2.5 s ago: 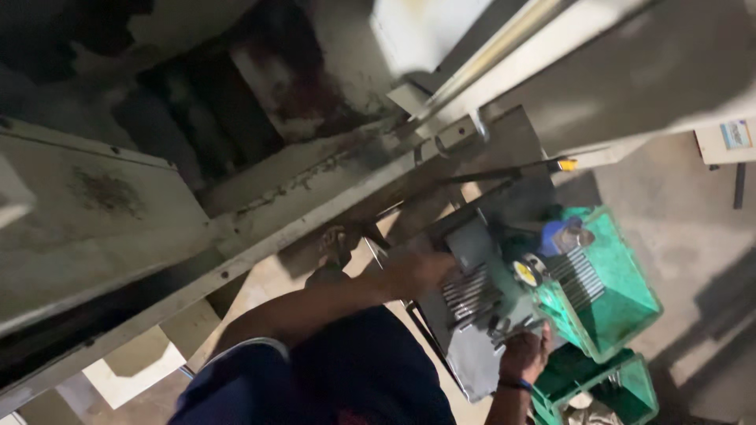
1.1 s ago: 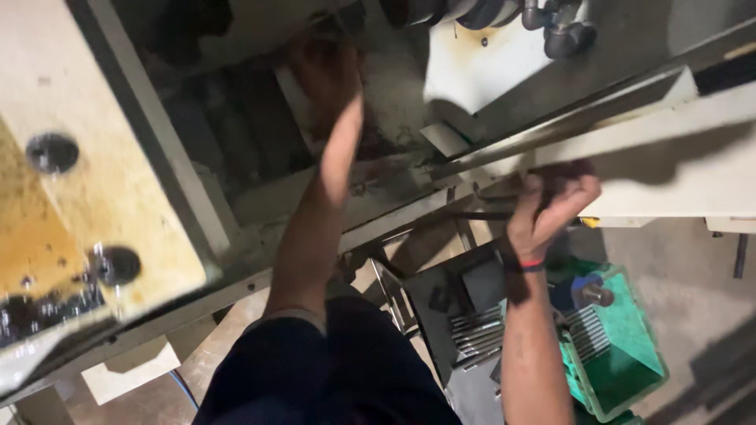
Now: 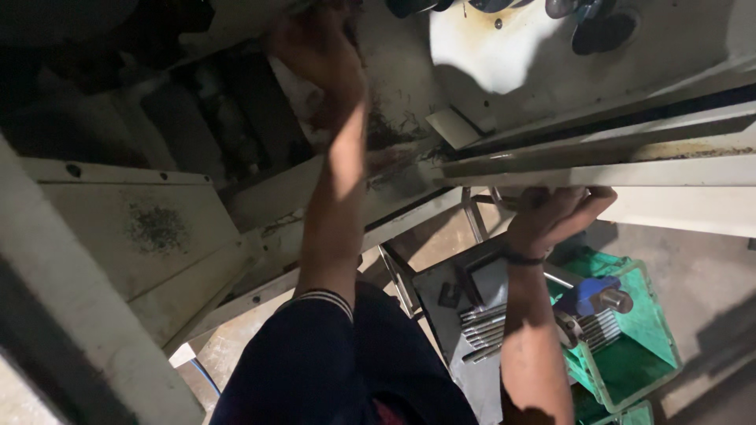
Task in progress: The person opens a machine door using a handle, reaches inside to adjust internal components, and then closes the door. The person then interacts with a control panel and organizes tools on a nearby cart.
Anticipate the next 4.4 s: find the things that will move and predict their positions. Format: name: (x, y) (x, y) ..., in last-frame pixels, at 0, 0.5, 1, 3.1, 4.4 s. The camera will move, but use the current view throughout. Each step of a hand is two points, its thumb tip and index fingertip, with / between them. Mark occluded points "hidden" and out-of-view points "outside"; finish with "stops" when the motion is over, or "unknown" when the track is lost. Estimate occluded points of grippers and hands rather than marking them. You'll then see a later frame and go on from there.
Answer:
cream sliding machine door with metal handle: (638, 183) (635, 182) (629, 176) (647, 153) (623, 156)
left hand: (325, 15)/(292, 10) (340, 9)/(308, 3) (365, 6)/outside outside (311, 53)/(292, 45)
right hand: (574, 185)/(584, 173) (586, 184)/(590, 175) (593, 181)/(592, 171) (590, 175)/(586, 163) (544, 189)/(558, 175)

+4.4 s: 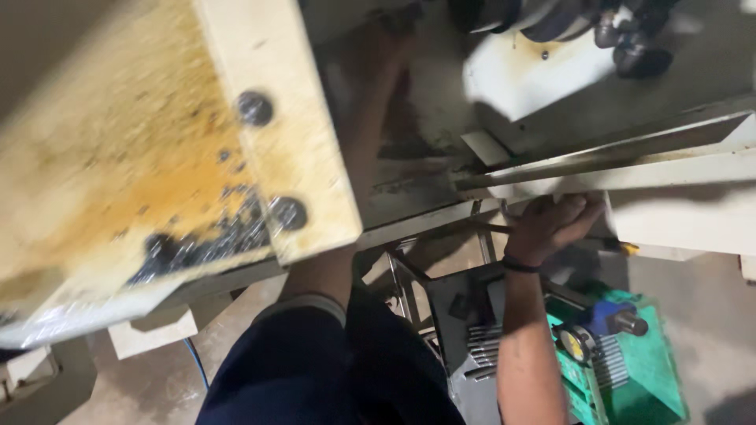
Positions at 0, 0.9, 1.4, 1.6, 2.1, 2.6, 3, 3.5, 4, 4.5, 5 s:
cream sliding machine door with stained top: (177, 153) outside outside outside outside outside stops
cream sliding machine door with metal handle: (650, 189) (483, 278) outside outside (362, 305) (334, 379) (322, 340) (294, 341) (333, 351) (329, 364) (327, 372)
left hand: (379, 52)/(364, 42) outside (72, 403)/(87, 371) (128, 388)/(111, 375) (236, 301)/(216, 272) outside outside outside outside outside outside
right hand: (577, 197)/(590, 187) (441, 225)/(436, 214) (317, 256)/(318, 241) (262, 266)/(276, 246) (266, 189)/(287, 160) (251, 212)/(281, 181) (255, 190)/(282, 170) (252, 196)/(273, 178) (256, 199)/(276, 179) (250, 207)/(270, 187) (249, 211)/(267, 192)

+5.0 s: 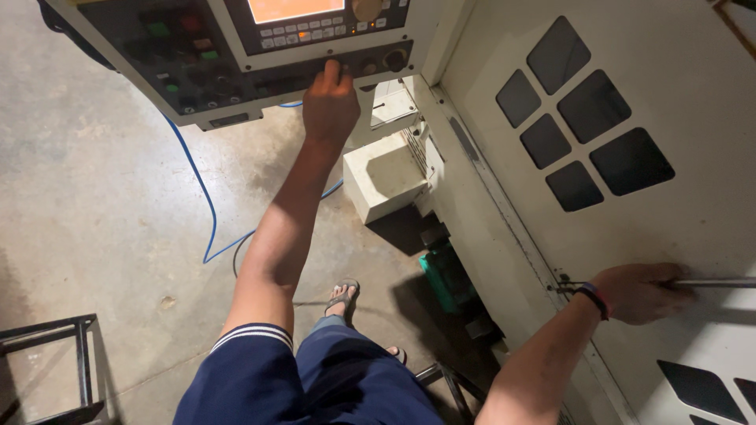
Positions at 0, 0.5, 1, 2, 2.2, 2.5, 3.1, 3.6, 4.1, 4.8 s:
cream sliding machine door with metal handle: (697, 368) (701, 375) (735, 412) outside (590, 289) stops
left hand: (346, 77)/(345, 76) (347, 79)/(347, 73) (344, 83)/(349, 71) (401, 138)/(390, 119) (459, 250)/(456, 234) (411, 293)/(410, 280) (398, 365)/(397, 358) outside outside outside
right hand: (683, 275)/(674, 280) (682, 275)/(676, 281) (685, 277)/(690, 296) (665, 273)/(673, 284) (608, 292)/(652, 305) (465, 382)/(480, 382) outside outside outside outside

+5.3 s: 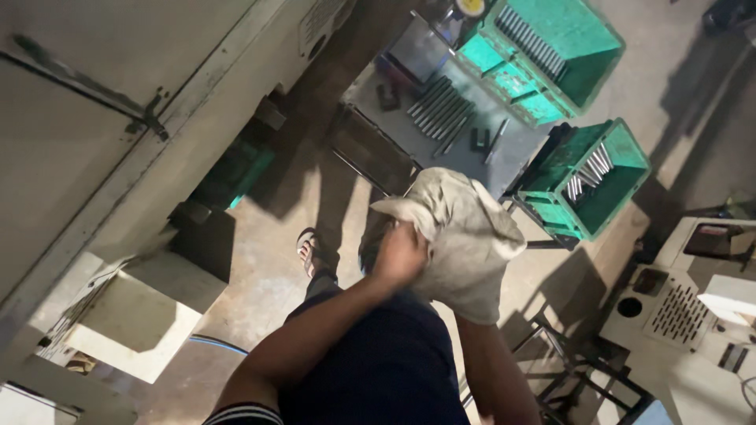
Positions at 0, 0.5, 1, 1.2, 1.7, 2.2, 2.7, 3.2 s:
steel rod: (422, 243) (410, 238) (397, 231) (395, 227) (389, 216) (383, 205) (403, 212) (422, 219)
off-white cloth rag: (458, 240) (461, 210) (453, 207) (466, 205) (469, 227) (490, 224) (495, 222) (465, 207)
left hand: (423, 227)/(419, 230) (423, 259)/(423, 239) (393, 216)/(384, 197) (418, 235)/(418, 217) (420, 246)/(418, 225) (393, 222)/(391, 211) (309, 226)/(302, 224) (427, 231)/(421, 212)
right hand: (457, 234)/(445, 221) (465, 216)/(456, 201) (459, 216)/(452, 200) (445, 223)/(440, 207) (437, 232)/(434, 216) (489, 219)/(482, 207) (483, 225)/(477, 216) (414, 215)/(417, 203)

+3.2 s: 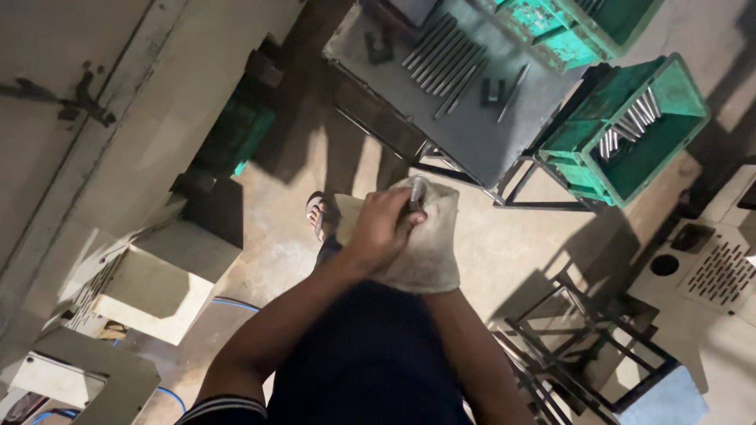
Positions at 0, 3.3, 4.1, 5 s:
steel rod: (415, 198) hidden (368, 39) (375, 109)
off-white cloth rag: (413, 240) (483, 191) (530, 83) (516, 81)
black U-shaped snap gauge: (378, 47) (402, 14) (379, 49) (387, 124)
left hand: (418, 215)/(412, 192) (398, 29)/(388, 8) (393, 59)/(360, 38) (384, 121)/(370, 122)
right hand: (392, 205)/(397, 191) (484, 174)/(486, 167) (499, 155)/(501, 148) (398, 117)/(385, 114)

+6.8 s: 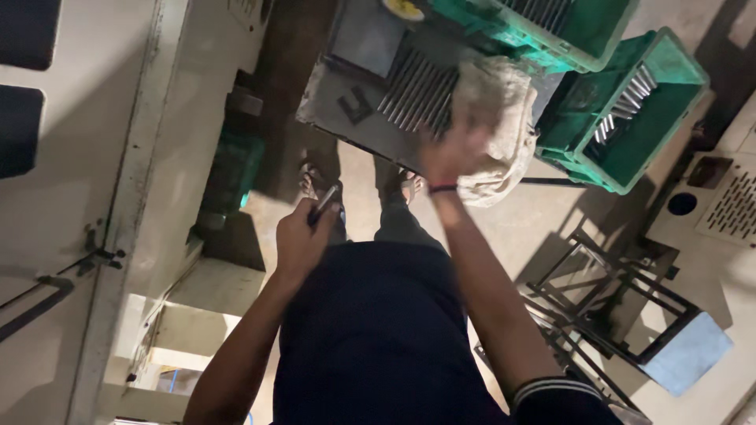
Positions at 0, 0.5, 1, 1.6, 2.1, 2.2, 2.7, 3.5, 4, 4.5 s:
steel rod: (323, 203) (373, 191) (382, 195) (372, 201) (397, 181) (411, 180) (425, 198) (422, 209) (417, 210) (425, 197)
off-white cloth rag: (494, 130) (647, 150) (646, 157) stops
black U-shaped snap gauge: (476, 113) (476, 113) (476, 113) (476, 115) (474, 127) (460, 151) (421, 198) (420, 205) (416, 206) (435, 201)
left hand: (336, 208)/(321, 213) (386, 194)/(370, 199) (394, 197)/(378, 201) (383, 204)/(369, 207) (394, 192)/(392, 177) (404, 194)/(403, 176) (414, 212)/(411, 201) (411, 214)/(402, 210) (429, 228)/(402, 209) (420, 210)/(406, 198)
right hand: (433, 130)/(468, 101) (687, 173)/(699, 161) (520, 140)/(527, 130) (460, 124)/(477, 106) (468, 134)/(474, 125) (462, 152)/(462, 136) (420, 195)/(409, 178) (413, 204)/(407, 196) (416, 204)/(405, 196) (437, 186)/(426, 185)

